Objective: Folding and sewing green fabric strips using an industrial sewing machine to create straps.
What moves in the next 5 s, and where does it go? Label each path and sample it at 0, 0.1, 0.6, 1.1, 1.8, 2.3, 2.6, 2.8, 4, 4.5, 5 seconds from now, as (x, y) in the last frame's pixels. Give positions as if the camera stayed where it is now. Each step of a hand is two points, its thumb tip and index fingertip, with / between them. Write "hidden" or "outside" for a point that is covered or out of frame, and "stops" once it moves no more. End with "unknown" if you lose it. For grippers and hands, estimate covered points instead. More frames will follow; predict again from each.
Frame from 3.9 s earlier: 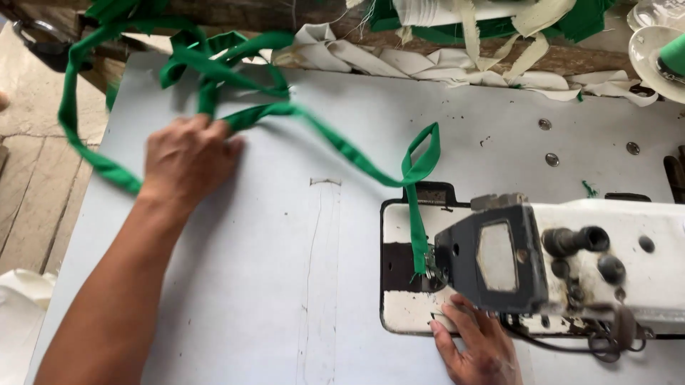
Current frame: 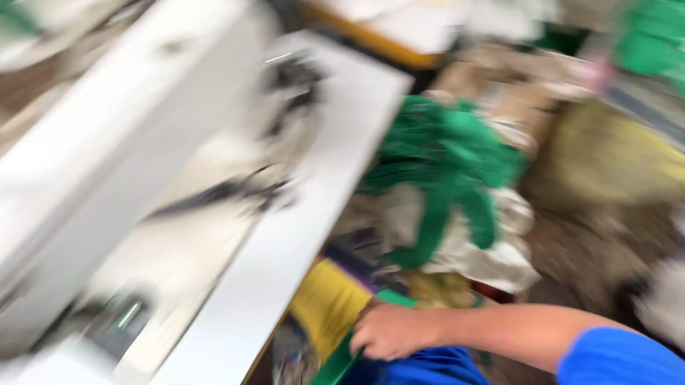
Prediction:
wide unsewn green fabric strip: (345, 358) (278, 375) outside (212, 374) outside outside outside outside outside outside outside
left hand: (123, 374)/(129, 355) outside outside outside outside outside outside outside outside outside outside
right hand: (366, 354)/(355, 357) (341, 341)/(335, 343) (275, 382)/outside outside/(244, 373) outside outside outside outside outside outside outside

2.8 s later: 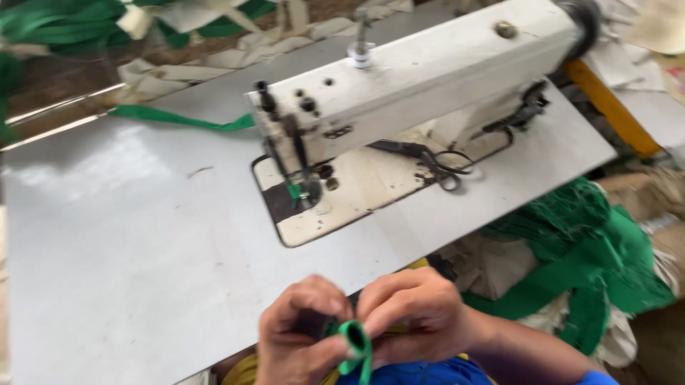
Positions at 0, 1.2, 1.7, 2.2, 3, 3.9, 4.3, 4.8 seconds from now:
wide unsewn green fabric strip: (356, 348) (370, 318) (369, 312) (353, 292) (336, 276) (327, 299) (315, 332) (308, 319)
left hand: (362, 345)/(335, 316) (368, 323)/(356, 300) (354, 322)/(343, 313) (348, 298)/(346, 298) (330, 286)/(337, 281) (330, 311)/(330, 278) (334, 327)/(329, 320) (294, 309)/(288, 309)
right hand: (370, 364)/(361, 334) (388, 319)/(377, 301) (391, 302)/(385, 294) (367, 295)/(377, 298) (350, 282)/(352, 278) (342, 286)/(340, 282) (343, 319)/(328, 311) (313, 312)/(317, 306)

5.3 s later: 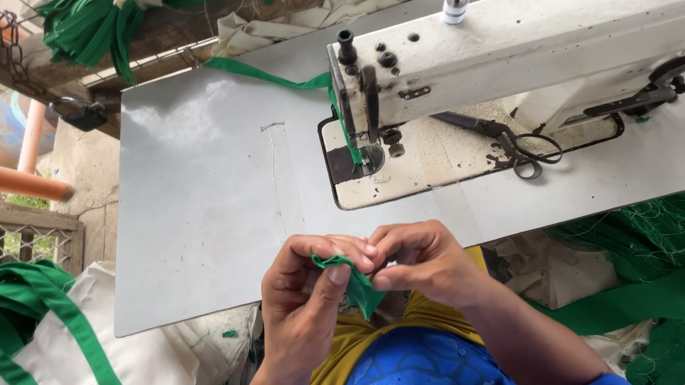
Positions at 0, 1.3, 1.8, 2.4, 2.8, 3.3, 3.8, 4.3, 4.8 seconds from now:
wide unsewn green fabric strip: (359, 283) (350, 248) (346, 239) (353, 250) (339, 245) (347, 262) (333, 265) (323, 286) (320, 294)
left hand: (340, 267)/(339, 262) (306, 228)/(298, 224) (311, 232)/(304, 229) (324, 238)/(314, 234) (320, 244)/(319, 231) (339, 254)/(338, 230) (321, 256)/(318, 237) (294, 264)/(286, 238) (277, 269)/(265, 238)
right hand: (377, 282)/(370, 263) (361, 245)/(358, 239) (345, 259)/(349, 232) (336, 262)/(349, 256) (345, 261)/(342, 255) (343, 257)/(348, 250) (339, 277)/(328, 272) (350, 281)/(332, 272) (345, 298)/(344, 287)

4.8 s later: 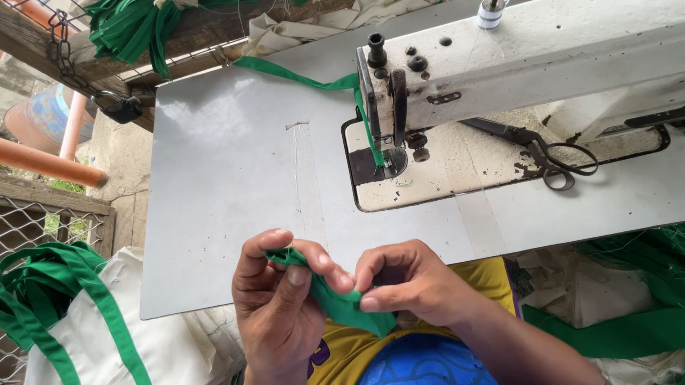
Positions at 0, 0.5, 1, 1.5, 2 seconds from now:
wide unsewn green fabric strip: (337, 297) (334, 275) (333, 273) (353, 268) (368, 265)
left hand: (297, 270)/(287, 239) (305, 266)/(296, 232) (313, 266)/(289, 232) (338, 248)/(341, 230) (355, 235)/(358, 226)
right hand: (362, 303)/(361, 291) (362, 264)/(356, 253) (343, 287)/(346, 275) (375, 295)/(370, 283) (382, 288)/(384, 277)

